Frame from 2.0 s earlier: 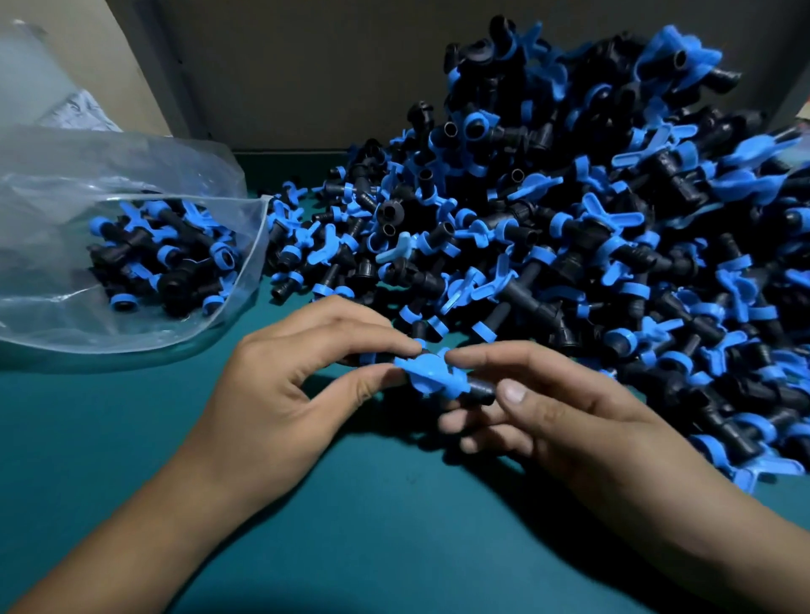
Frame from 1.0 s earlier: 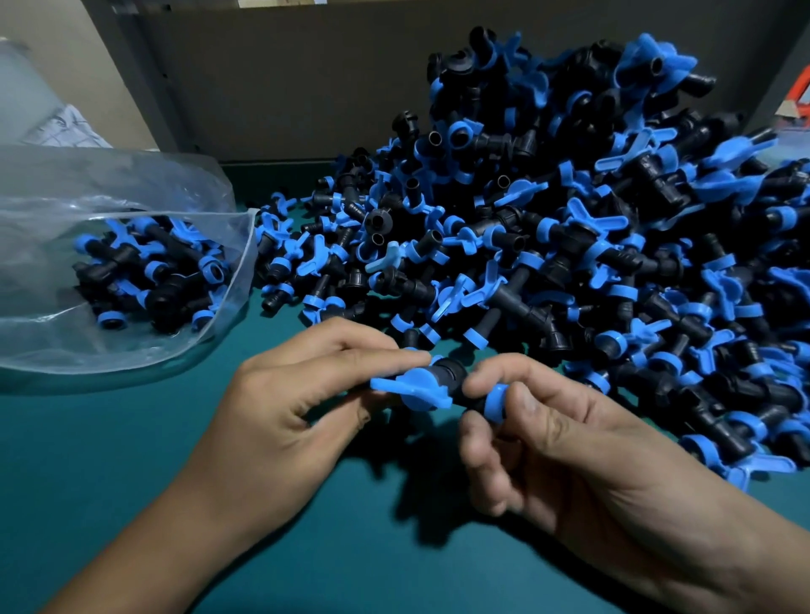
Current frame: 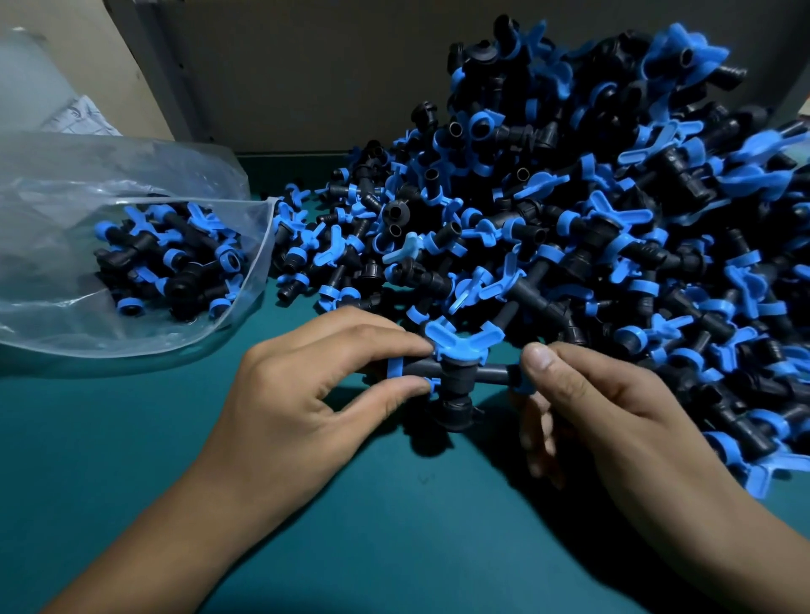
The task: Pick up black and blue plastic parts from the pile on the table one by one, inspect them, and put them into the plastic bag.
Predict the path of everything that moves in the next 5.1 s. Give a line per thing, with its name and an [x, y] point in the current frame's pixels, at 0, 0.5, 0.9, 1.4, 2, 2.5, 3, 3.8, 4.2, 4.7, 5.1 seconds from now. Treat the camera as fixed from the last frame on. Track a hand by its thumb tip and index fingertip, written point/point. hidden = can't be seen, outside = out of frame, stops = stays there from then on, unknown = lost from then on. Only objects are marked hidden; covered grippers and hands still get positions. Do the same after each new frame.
black valve with blue handle: [458, 371] [461, 368] [451, 361] [463, 384] [462, 370] [463, 373] [473, 377] [454, 366] [175, 298] [161, 260] hidden
black valve with blue handle: hidden hidden hidden hidden hidden hidden hidden hidden [416, 367] [416, 367] [447, 373]
left hand: [419, 373]/[418, 344] [417, 376]/[420, 342] [411, 371]/[410, 338] [430, 391]/[436, 355] [421, 385]/[428, 348] [424, 386]/[427, 349] [433, 389]/[436, 355] [426, 382]/[419, 350] [138, 280]/[133, 294] [166, 291]/[146, 228] [414, 417]/[439, 359]
right hand: [530, 351]/[529, 412] [533, 363]/[516, 388] [495, 419]/[484, 343] [506, 389]/[499, 389] [524, 381]/[525, 409] [502, 390]/[499, 383] [524, 349]/[523, 416] [513, 392]/[502, 380] unknown

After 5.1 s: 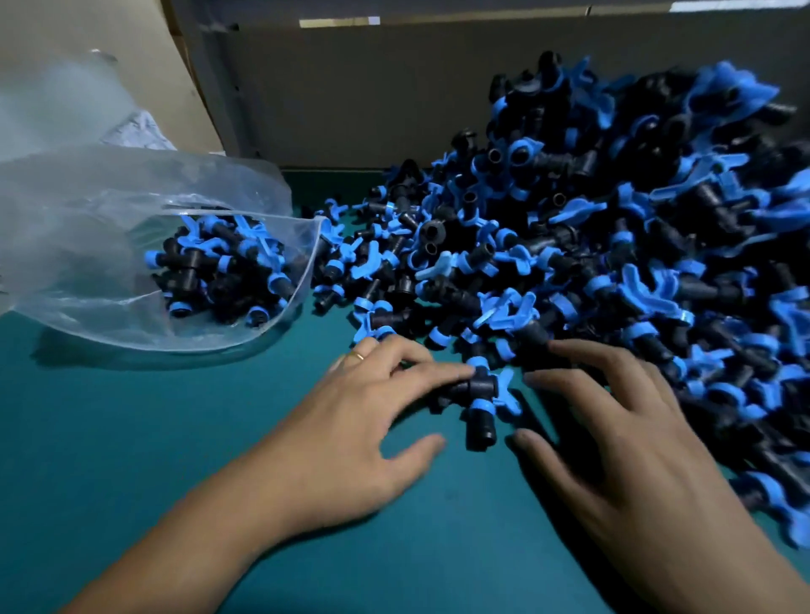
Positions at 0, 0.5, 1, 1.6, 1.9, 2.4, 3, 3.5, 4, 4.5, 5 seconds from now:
black valve with blue handle: [476, 390] [477, 412] [481, 395] [472, 413] [502, 417] [505, 395] [511, 420] [494, 394] [484, 399] [486, 387] [493, 394]
left hand: [443, 431]/[469, 376] [469, 427]/[473, 375] [429, 402]/[477, 369] [463, 441]/[472, 384] [472, 403]/[473, 369] [460, 407]/[457, 381] [461, 427]/[455, 415] [443, 388]/[439, 391] [441, 405]/[434, 384] [437, 390]/[440, 374] [440, 398]/[440, 376]
right hand: [515, 444]/[521, 392] [504, 466]/[498, 443] [509, 467]/[519, 403] [496, 480]/[509, 445] [532, 418]/[539, 406] [552, 419]/[551, 390] [572, 371]/[578, 453] [544, 414]/[540, 396] [540, 431]/[527, 381] [537, 431]/[528, 387] [555, 384]/[559, 437]

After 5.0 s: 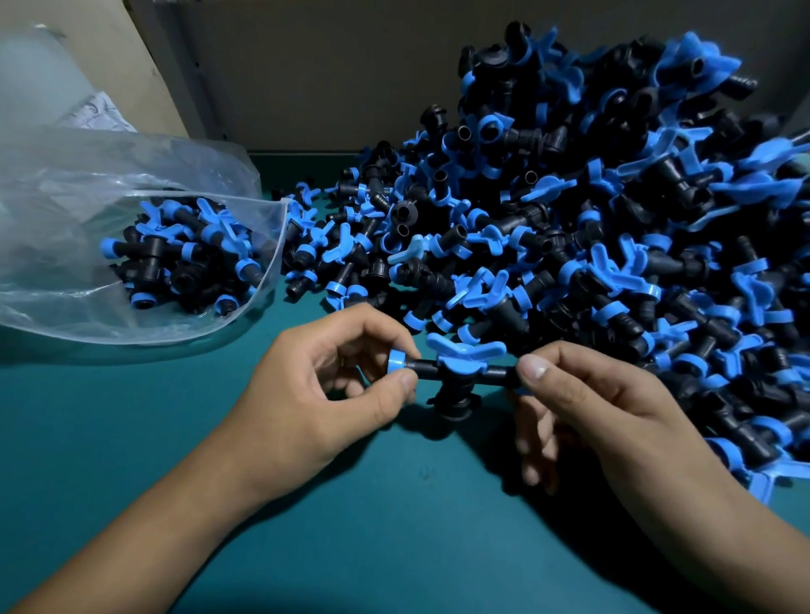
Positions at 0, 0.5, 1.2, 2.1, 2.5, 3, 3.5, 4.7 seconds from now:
black valve with blue handle: [459, 372] hidden hidden [163, 264] stops
black valve with blue handle: hidden hidden hidden [593, 373] [467, 386] [463, 368] [457, 366] [465, 374]

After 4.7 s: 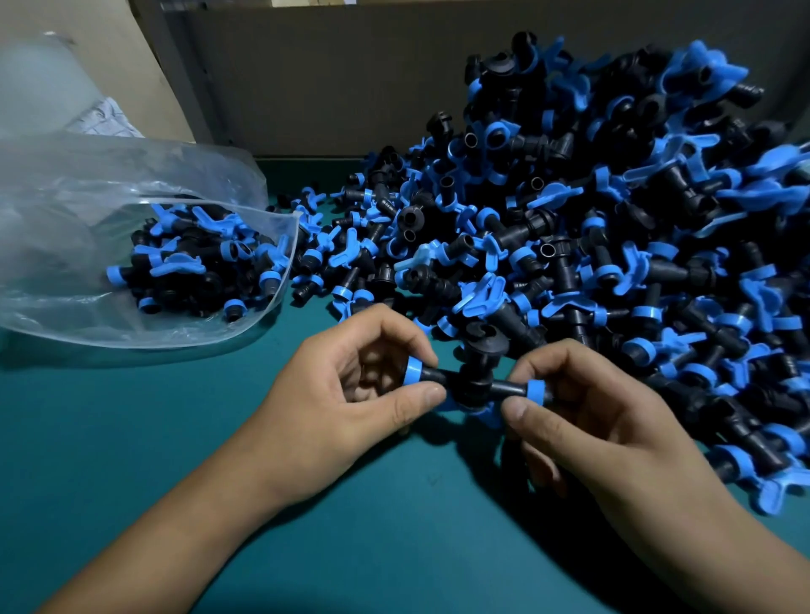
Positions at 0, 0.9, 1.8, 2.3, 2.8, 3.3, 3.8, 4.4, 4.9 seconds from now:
black valve with blue handle: hidden hidden hidden hidden hidden hidden [486, 372] [457, 379] [455, 385]
black valve with blue handle: hidden hidden hidden hidden hidden [530, 410] [478, 489] stops
right hand: [508, 409]/[512, 401] [519, 377]/[523, 425] unknown

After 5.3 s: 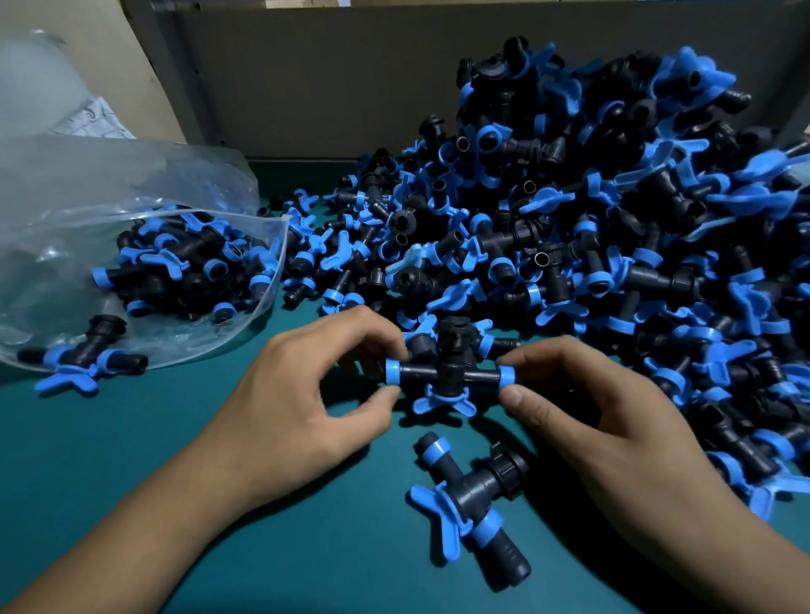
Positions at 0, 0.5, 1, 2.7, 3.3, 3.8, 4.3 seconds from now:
left hand: [393, 389]/[398, 360] [390, 388]/[401, 364] [400, 382]/[395, 379] unknown
right hand: [511, 399]/[503, 367] [516, 401]/[520, 352] [540, 366]/[527, 404] unknown

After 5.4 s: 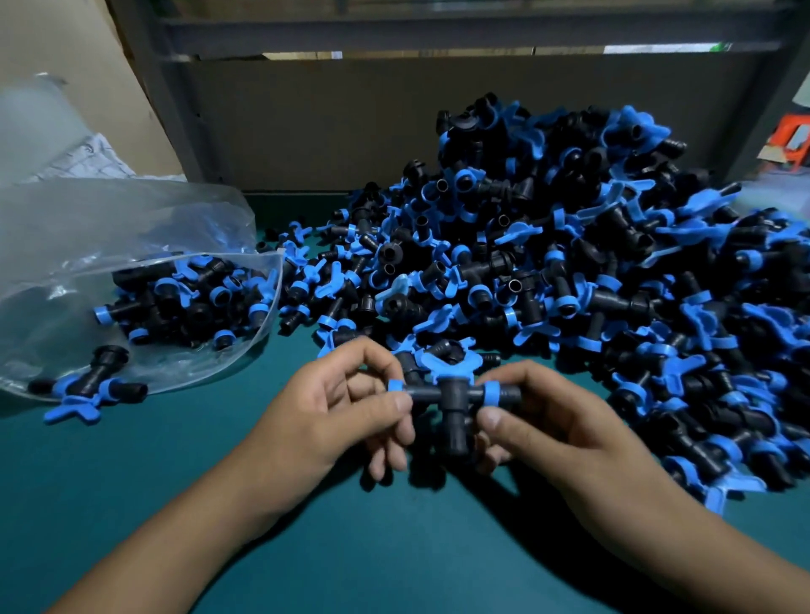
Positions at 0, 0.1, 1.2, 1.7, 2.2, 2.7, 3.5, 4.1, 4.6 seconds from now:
black valve with blue handle: [454, 396] [434, 387] [445, 397] [455, 401] [437, 415] [147, 292] [182, 285] hidden hidden
left hand: [410, 400]/[399, 392] [389, 390]/[381, 380] [392, 428]/[388, 390] [392, 374]/[396, 400] [395, 431]/[394, 426] [131, 299]/[145, 318] [172, 296]/[174, 268] [199, 292]/[190, 246] [209, 260]/[209, 283]
right hand: [485, 414]/[476, 405] [484, 403]/[480, 403] [492, 430]/[508, 424] [502, 362]/[502, 426] unknown

